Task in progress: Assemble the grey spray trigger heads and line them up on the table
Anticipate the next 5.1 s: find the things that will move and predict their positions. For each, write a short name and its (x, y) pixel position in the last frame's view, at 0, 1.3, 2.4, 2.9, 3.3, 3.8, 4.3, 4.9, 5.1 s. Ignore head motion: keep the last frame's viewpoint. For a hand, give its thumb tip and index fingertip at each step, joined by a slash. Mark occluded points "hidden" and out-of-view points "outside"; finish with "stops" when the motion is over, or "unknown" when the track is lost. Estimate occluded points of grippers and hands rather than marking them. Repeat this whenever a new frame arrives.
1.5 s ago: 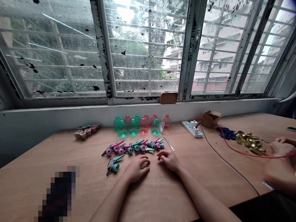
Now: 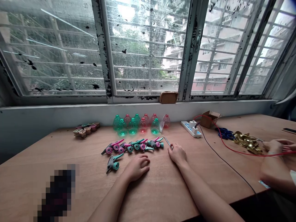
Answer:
thin white plastic dip tube: (168, 143) (170, 145) (171, 139) hidden hidden hidden hidden (156, 156) (157, 158)
grey and teal spray trigger head: (160, 144) (160, 144) (160, 144) (161, 143) (164, 144) (171, 142) (153, 161) (151, 164) (151, 163)
right hand: (170, 148)/(170, 147) (175, 148)/(175, 149) (169, 143)/(169, 143) (162, 147)/(161, 143) (165, 147)/(165, 145) (169, 142)/(170, 141) (156, 165)/(152, 159) (157, 156)/(157, 161) (160, 158)/(163, 162)

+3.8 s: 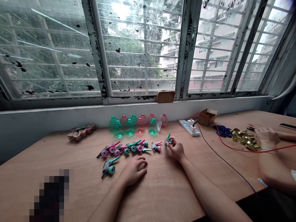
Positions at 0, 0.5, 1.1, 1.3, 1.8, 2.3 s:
thin white plastic dip tube: hidden hidden (153, 158) (154, 161) (155, 162) (156, 168)
grey and teal spray trigger head: (168, 142) (151, 163) (148, 167) (148, 166) (149, 166) (149, 169)
left hand: (146, 170)/(148, 165) (149, 175)/(150, 161) (147, 173)/(152, 164) (148, 173)/(152, 165) (150, 174)/(153, 166) (149, 176)/(154, 170)
right hand: (166, 143)/(167, 141) (153, 168)/(149, 161) (154, 159)/(154, 163) (157, 161)/(160, 164) (160, 162)/(162, 166) (161, 165)/(167, 171)

